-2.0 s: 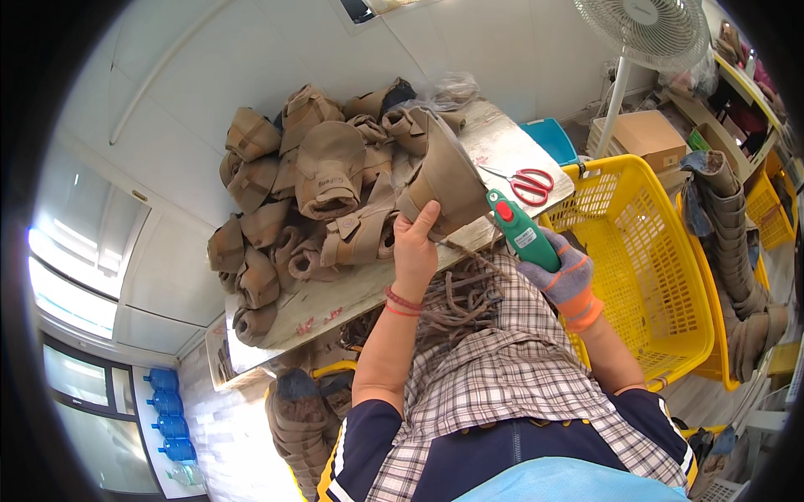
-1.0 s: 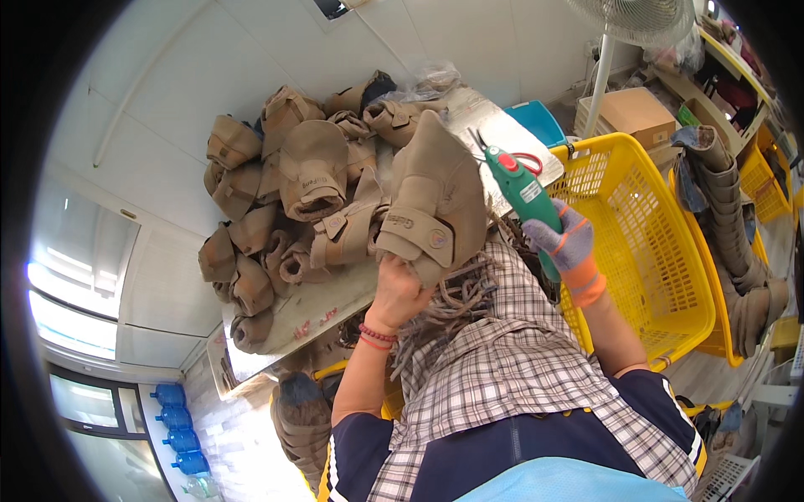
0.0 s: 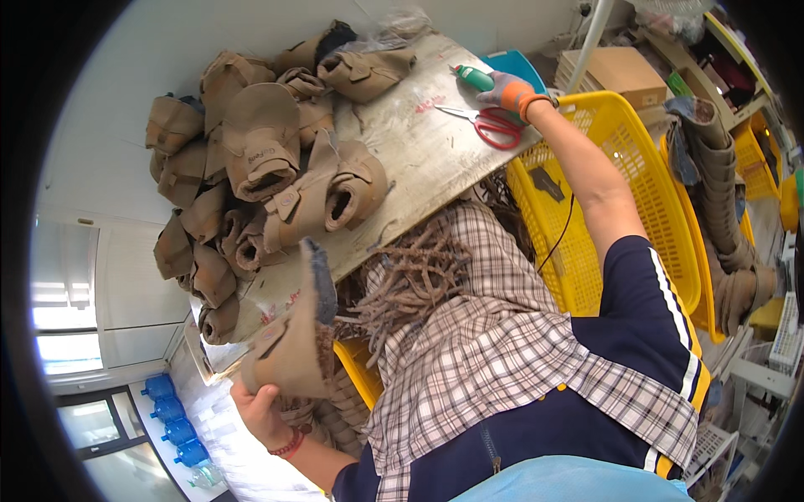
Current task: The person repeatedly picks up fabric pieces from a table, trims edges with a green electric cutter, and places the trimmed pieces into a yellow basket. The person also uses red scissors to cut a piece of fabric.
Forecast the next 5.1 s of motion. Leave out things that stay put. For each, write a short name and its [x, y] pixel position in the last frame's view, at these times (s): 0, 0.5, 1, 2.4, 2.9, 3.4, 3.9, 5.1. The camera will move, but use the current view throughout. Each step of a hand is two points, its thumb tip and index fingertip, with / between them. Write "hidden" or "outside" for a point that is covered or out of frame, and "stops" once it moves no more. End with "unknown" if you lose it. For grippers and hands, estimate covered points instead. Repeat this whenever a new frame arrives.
green electric cutter: [482, 82] [465, 95] stops
red-handled scissors: [486, 123] [452, 124] [430, 164] [612, 211] [616, 211] [485, 231] [433, 254] [437, 195]
brown fur-lined boot upper: [294, 336] [324, 306] [317, 317] [574, 235] [582, 228] [440, 267] [412, 306] [419, 307]
bunch of brown fabric trimmings: [412, 279] [412, 279] [412, 279] [388, 288] hidden hidden hidden hidden
left hand: [269, 385]/[266, 367] [266, 370]/[291, 359] [273, 368]/[287, 357] [443, 283]/[439, 259] [348, 275]/[331, 272] [380, 293]/[401, 277] [369, 334]/[379, 325] [286, 248]/[274, 240]
right hand: [479, 97]/[490, 80] [492, 133]/[489, 130] [477, 155]/[479, 136] [612, 235]/[617, 221] [616, 216]/[613, 205] [502, 234]/[497, 230] [468, 255]/[471, 236] [452, 197]/[463, 177]

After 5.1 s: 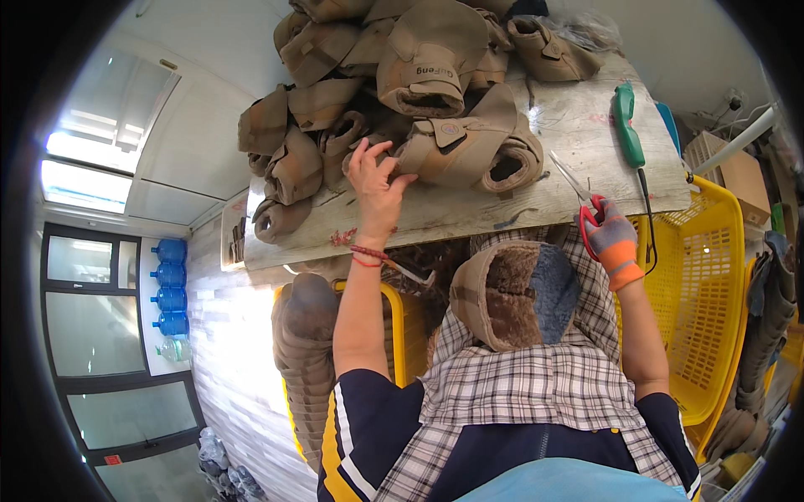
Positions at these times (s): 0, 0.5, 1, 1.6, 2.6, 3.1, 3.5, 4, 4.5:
red-handled scissors: [587, 206] [579, 186] [571, 170] [619, 172] [584, 160] [570, 160] [549, 161] stops
brown fur-lined boot upper: [452, 147] [391, 161] [421, 174] [385, 195] [492, 213] [536, 193] [606, 187] [643, 222] [599, 208]
brown fur-lined boot upper: [514, 161] [514, 161] [514, 161] [537, 187] [540, 182] [595, 164] [664, 182] [698, 224] [659, 200]
brown fur-lined boot upper: [430, 60] [430, 60] [430, 60] [430, 60] [430, 60] [430, 60] [449, 129] [483, 178] [476, 202]
left hand: [408, 176]/[400, 162] [295, 190]/[309, 175] [327, 214]/[339, 199] [333, 258]/[326, 232] [484, 237]/[487, 215] [518, 225]/[515, 202] [411, 164]/[432, 167] [420, 194]/[436, 180] [403, 207]/[413, 192]
right hand: [582, 212]/[597, 199] [564, 201]/[582, 195] [559, 175]/[545, 171] [583, 174]/[587, 158] [582, 170]/[599, 159] [558, 244]/[560, 214] [614, 230]/[630, 198] [651, 260]/[668, 236] [612, 234]/[627, 203]

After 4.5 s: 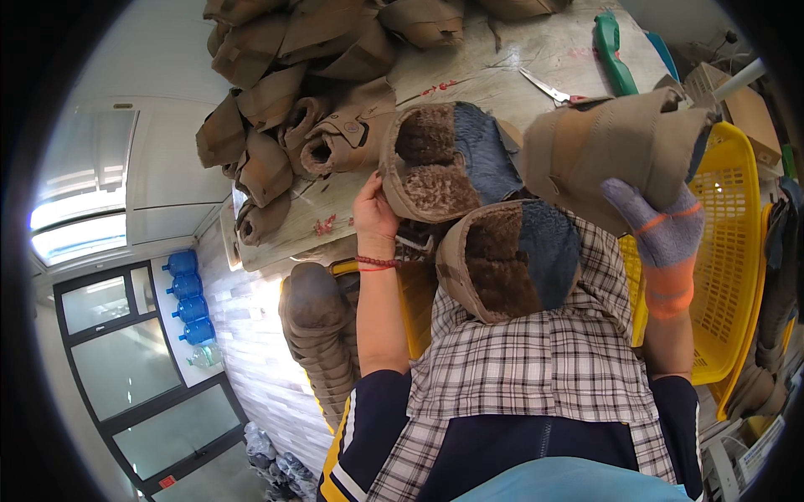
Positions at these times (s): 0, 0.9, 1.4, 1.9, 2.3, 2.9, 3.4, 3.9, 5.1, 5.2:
brown fur-lined boot upper: [666, 144] [616, 136] [644, 155] [624, 147] [614, 149] [641, 134] [601, 106] [609, 124] stops
brown fur-lined boot upper: [450, 161] [580, 130] [605, 150] [609, 141] [598, 148] hidden hidden hidden hidden hidden
brown fur-lined boot upper: [348, 136] [348, 136] [348, 136] [348, 136] [345, 119] [568, 126] [614, 91] [618, 108] [529, 140] [527, 140]
brown fur-lined boot upper: [300, 128] [300, 128] [300, 128] [300, 128] [300, 128] [300, 128] [300, 128] [315, 133] [391, 126] [387, 124]
left hand: [377, 179]/[386, 160] [625, 241]/[631, 209] [551, 170]/[553, 113] [329, 152]/[321, 143] [368, 152]/[356, 150] [570, 178]/[532, 152] [330, 133]/[319, 128] [333, 138]/[323, 133] [370, 166]/[363, 155] [360, 168]/[351, 157]
right hand: [609, 187]/[624, 145] [643, 210]/[632, 155] [641, 217]/[643, 152] [657, 206]/[658, 157] [647, 209]/[647, 154] [633, 187]/[627, 126] [666, 155]/[639, 117] [679, 181]/[654, 139] [610, 180]/[610, 121] [604, 177]/[604, 120]

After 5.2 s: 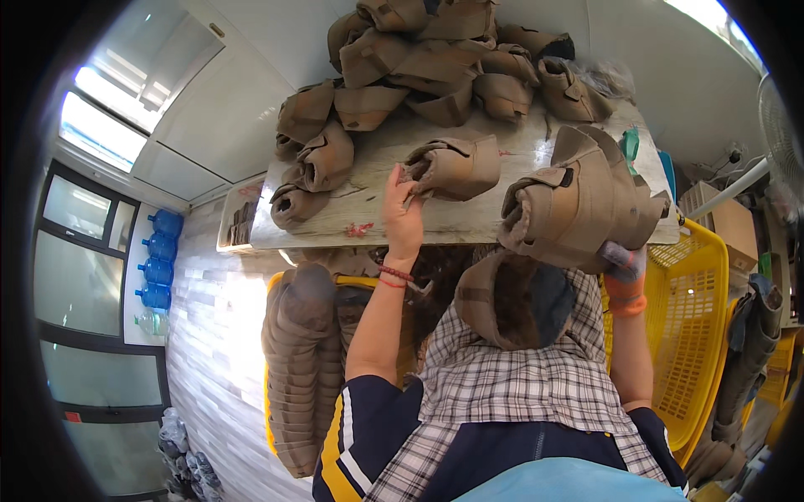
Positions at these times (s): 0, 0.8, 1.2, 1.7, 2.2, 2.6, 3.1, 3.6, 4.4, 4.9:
brown fur-lined boot upper: [622, 210] [618, 196] [605, 199] [593, 207] [598, 214] [610, 213] [584, 189] [581, 202] [582, 208] [593, 205]
brown fur-lined boot upper: [455, 168] [549, 209] [602, 180] [531, 192] [553, 205] hidden hidden hidden hidden hidden
brown fur-lined boot upper: [298, 206] [298, 206] [291, 200] [280, 217] [460, 184] [527, 205] [586, 163] [496, 170] hidden hidden
brown fur-lined boot upper: [325, 158] [325, 158] [325, 158] [325, 158] [325, 158] [325, 158] [321, 159] [336, 155] [529, 166] [569, 163]
brown fur-lined boot upper: [305, 112] [305, 112] [305, 112] [305, 112] [305, 112] [305, 112] [305, 112] [305, 112] [305, 112] [317, 212]
left hand: [419, 194]/[417, 182] [535, 260]/[496, 171] [314, 205]/[291, 192] [237, 245]/[237, 237] [391, 204]/[402, 163] [491, 207]/[474, 179] [341, 175]/[320, 172] [264, 195]/[268, 181] [482, 202]/[447, 157] [318, 198]/[309, 203]
right hand: [609, 250]/[616, 211] [611, 241]/[611, 201] [648, 226]/[631, 203] [601, 217]/[596, 197] [606, 219]/[597, 192] [597, 216]/[585, 188] [635, 220]/[617, 197] [586, 196]/[576, 186] [603, 211]/[591, 191] [634, 221]/[622, 199]

